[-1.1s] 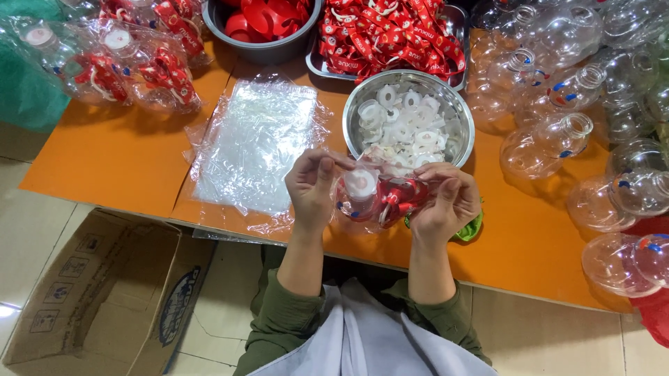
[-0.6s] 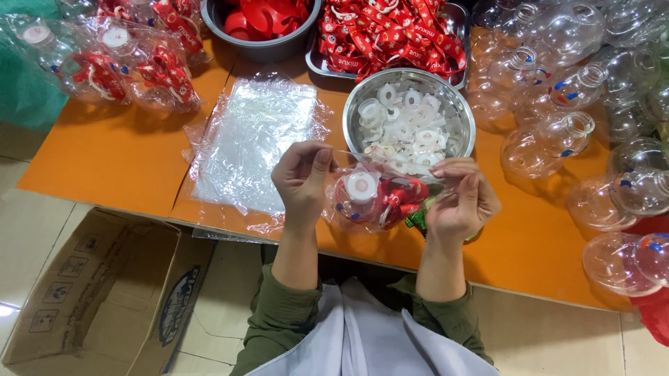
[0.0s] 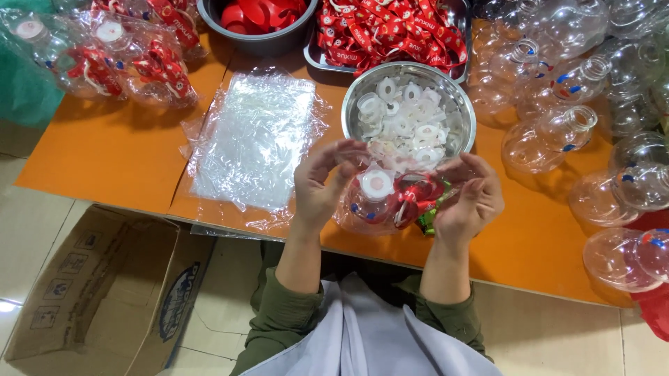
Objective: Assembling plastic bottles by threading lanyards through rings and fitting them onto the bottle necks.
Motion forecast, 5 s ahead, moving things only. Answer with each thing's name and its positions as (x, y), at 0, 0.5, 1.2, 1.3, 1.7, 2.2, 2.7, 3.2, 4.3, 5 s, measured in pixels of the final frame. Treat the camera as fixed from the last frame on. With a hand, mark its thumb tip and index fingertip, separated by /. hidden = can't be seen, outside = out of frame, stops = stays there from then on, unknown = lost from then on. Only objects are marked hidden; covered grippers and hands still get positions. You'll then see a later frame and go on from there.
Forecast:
clear bag holding a bottle and red lanyard: (388, 198) (391, 196) (389, 204) (387, 205) (384, 208) (383, 213) (382, 211) (381, 211) (378, 212) (393, 205)
left hand: (352, 166)/(353, 141) (348, 160)/(359, 162) (338, 157)/(348, 167) (339, 156)/(346, 166) (339, 160)/(340, 172) (330, 176)/(332, 162) (341, 175)/(353, 175) (339, 175)/(346, 181) (331, 175)/(334, 180) (409, 226)/(407, 170)
right hand: (485, 179)/(465, 156) (467, 164)/(443, 167) (455, 169)/(435, 175) (453, 167)/(434, 175) (443, 167)/(438, 164) (436, 177)/(451, 159) (440, 176)/(452, 157) (436, 176)/(423, 173) (417, 202)/(423, 207) (429, 191)/(429, 180)

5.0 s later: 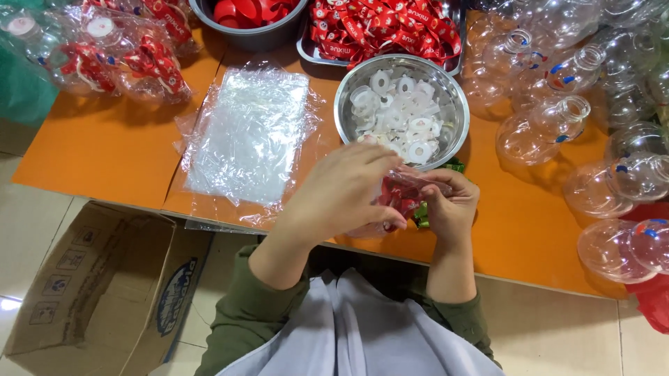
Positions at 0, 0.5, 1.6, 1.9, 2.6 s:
clear bag holding a bottle and red lanyard: (385, 198) (375, 203) (368, 193) (367, 201) (365, 191)
left hand: (400, 219)/(398, 162) (350, 221)/(363, 162) (331, 156)/(333, 166) (338, 207)/(361, 146) (322, 165)/(332, 158)
right hand: (422, 184)/(422, 173) (423, 183)/(415, 178) (420, 175)/(416, 169) (414, 219)/(417, 161) (412, 178)/(402, 165)

